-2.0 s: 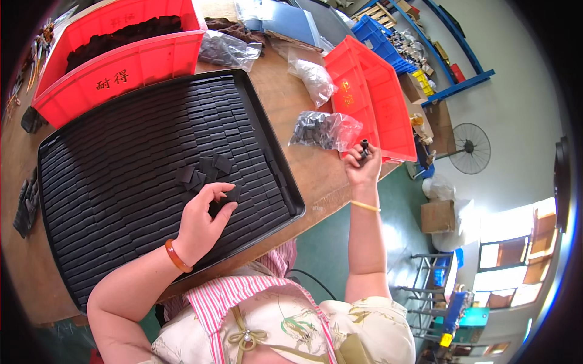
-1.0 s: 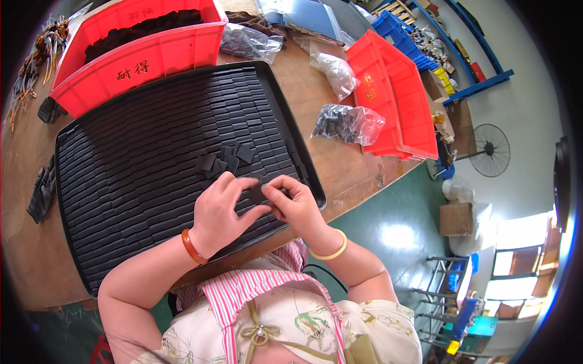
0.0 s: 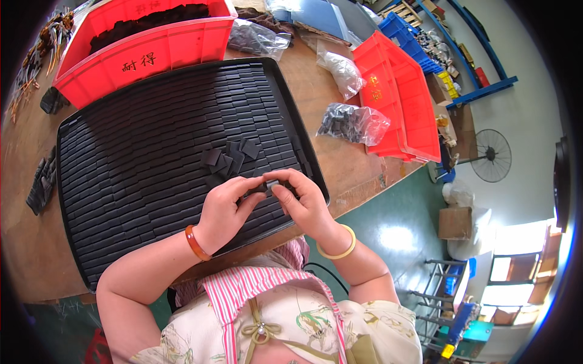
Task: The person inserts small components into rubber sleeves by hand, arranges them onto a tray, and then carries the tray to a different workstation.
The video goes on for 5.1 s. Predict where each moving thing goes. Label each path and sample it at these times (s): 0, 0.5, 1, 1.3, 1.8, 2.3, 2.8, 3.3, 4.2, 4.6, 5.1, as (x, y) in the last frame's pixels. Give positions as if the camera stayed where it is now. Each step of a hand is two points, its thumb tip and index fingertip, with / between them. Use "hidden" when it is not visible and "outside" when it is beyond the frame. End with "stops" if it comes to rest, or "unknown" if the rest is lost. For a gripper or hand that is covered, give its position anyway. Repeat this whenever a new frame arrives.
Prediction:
black rubber sleeve: (260, 188) (259, 188) (263, 187) (267, 188) (270, 186) (271, 191) (301, 135) (290, 128) stops
handful of small gray cylindrical components: (281, 187) (287, 189) (291, 192) (292, 207) (297, 193) (295, 195) (318, 138) hidden hidden (286, 187) (296, 186)
left hand: (262, 198)/(264, 180) (262, 197)/(265, 175) (259, 199)/(260, 179) (265, 201)/(266, 181) (260, 190)/(264, 178) (261, 195)/(263, 190) (259, 192)/(260, 176) (259, 195)/(264, 184) (245, 184)/(248, 175) (259, 199)/(261, 176) (258, 193)/(257, 183)
right hand: (272, 190)/(268, 179) (269, 192)/(271, 186) (274, 189)/(273, 186) (279, 185)/(274, 185) (280, 187)/(277, 187) (279, 199)/(276, 181) (304, 138)/(308, 136) (295, 122)/(299, 123) (258, 183)/(266, 169) (265, 188)/(272, 184) (293, 168)/(283, 166)

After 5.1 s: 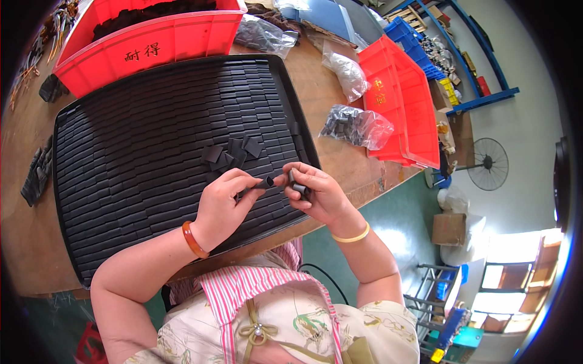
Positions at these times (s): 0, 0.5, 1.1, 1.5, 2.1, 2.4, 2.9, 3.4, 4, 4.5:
black rubber sleeve: (264, 183) (263, 189) (263, 182) (266, 184) (299, 113) (292, 113) stops
black rubber sleeve: (253, 147) (253, 147) (253, 147) (253, 147) (253, 147) (253, 147) (253, 147) (253, 147) (253, 147) (262, 162)
handful of small gray cylindrical components: (298, 187) (290, 188) (299, 187) (307, 173) hidden hidden hidden hidden hidden hidden
left hand: (259, 192)/(259, 182) (261, 195)/(263, 183) (260, 194)/(263, 175) (260, 196)/(265, 175) (259, 194)/(258, 168) (256, 194)/(261, 174) (257, 191)/(264, 181) (256, 192)/(263, 183) (257, 193)/(263, 184) (253, 188)/(265, 171)
right hand: (296, 168)/(286, 166) (278, 189)/(277, 182) (275, 187)/(277, 179) (288, 173)/(291, 167) (301, 113)/(306, 115) (301, 108)/(301, 108) (305, 116)/(308, 117) (300, 124)/(299, 117) (280, 123)/(283, 118) (262, 171)/(268, 165)

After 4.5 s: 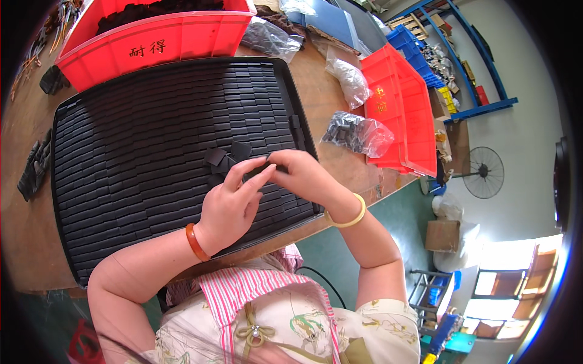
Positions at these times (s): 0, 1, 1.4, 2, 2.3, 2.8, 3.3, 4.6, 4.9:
black rubber sleeve: (265, 166) (261, 178) (261, 180) (260, 181) (259, 183) (263, 184) (296, 105) (292, 108) (292, 108)
right hand: (265, 175)/(270, 169) (284, 172)/(276, 170) (281, 176)/(271, 172) (269, 186)/(282, 172) (267, 192)/(272, 183) (270, 191)/(275, 179) (297, 105)/(305, 108) (269, 191)/(276, 183) (272, 198)/(274, 190)

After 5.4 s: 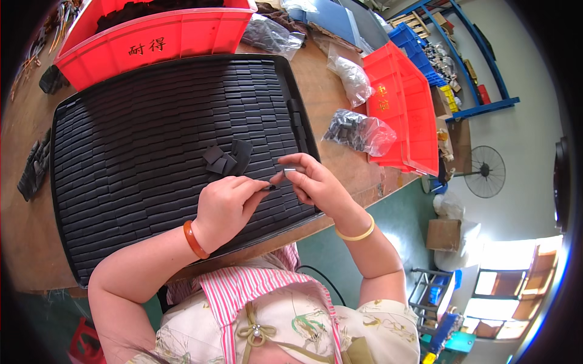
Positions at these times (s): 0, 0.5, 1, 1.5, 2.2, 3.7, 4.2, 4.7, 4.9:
black rubber sleeve: (269, 187) (263, 185) (265, 183) (277, 137) (292, 84) (289, 94) stops
handful of small gray cylindrical components: (291, 172) (297, 185) (304, 177) hidden hidden (289, 175) (291, 170) (299, 187) (297, 184)
left hand: (263, 194)/(265, 184) (264, 195)/(267, 179) (262, 193)/(267, 175) (260, 189)/(260, 160) (260, 190)/(267, 173) (264, 198)/(268, 181) (265, 194)/(260, 177) (268, 199)/(265, 177) (270, 201)/(268, 180)
right hand: (290, 177)/(280, 167) (274, 190)/(284, 182) (280, 184)/(285, 170) (285, 145)/(283, 128) (294, 89)/(295, 88) (272, 185)/(267, 158) (294, 167)/(285, 155) (289, 175)/(277, 176) (279, 185)/(262, 191)

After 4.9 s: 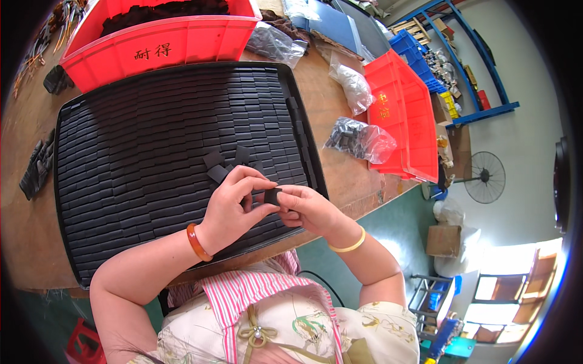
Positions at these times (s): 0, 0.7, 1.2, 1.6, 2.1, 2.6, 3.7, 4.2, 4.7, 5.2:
black rubber sleeve: (272, 197) (269, 190) (268, 191) (269, 195) (269, 191) (297, 123) hidden hidden hidden hidden
black rubber sleeve: hidden hidden hidden hidden hidden hidden (246, 182) (275, 181) (281, 185) (269, 202)
handful of small gray cylindrical components: (299, 191) (293, 179) (280, 188) (281, 193) hidden hidden hidden hidden hidden hidden
left hand: (272, 208)/(270, 186) (268, 202)/(266, 185) (267, 203)/(264, 186) (267, 204)/(267, 187) (267, 202)/(267, 185) (262, 196)/(260, 171) (261, 184)/(253, 151) (265, 195)/(269, 168) (263, 202)/(273, 177) (267, 211)/(269, 192)
right hand: (281, 192)/(265, 197) (294, 181)/(286, 171) (282, 196)/(292, 189) (284, 202)/(292, 194) (282, 194)/(284, 184) (293, 127)/(291, 117) (256, 206)/(254, 191) (280, 187)/(279, 184) (281, 192)/(283, 187) (282, 207)/(282, 197)

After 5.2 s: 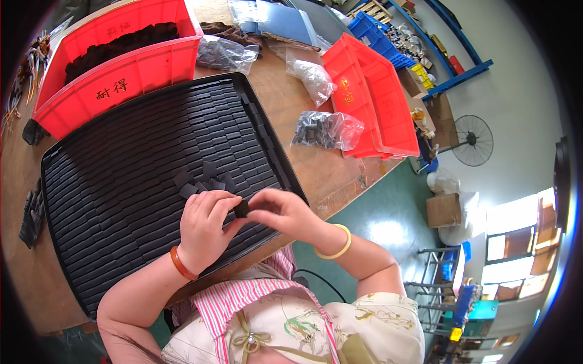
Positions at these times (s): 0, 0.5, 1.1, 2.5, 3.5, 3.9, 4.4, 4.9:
handful of small gray cylindrical components: hidden hidden hidden (351, 141) (300, 177) (267, 200) (275, 215) (279, 211)
right hand: (255, 212)/(254, 203) (347, 129)/(344, 124) (329, 134)/(327, 123) (353, 131)/(348, 127) (259, 208)/(258, 208) (268, 197)/(259, 195) (258, 213)/(253, 207) (262, 211)/(258, 203)

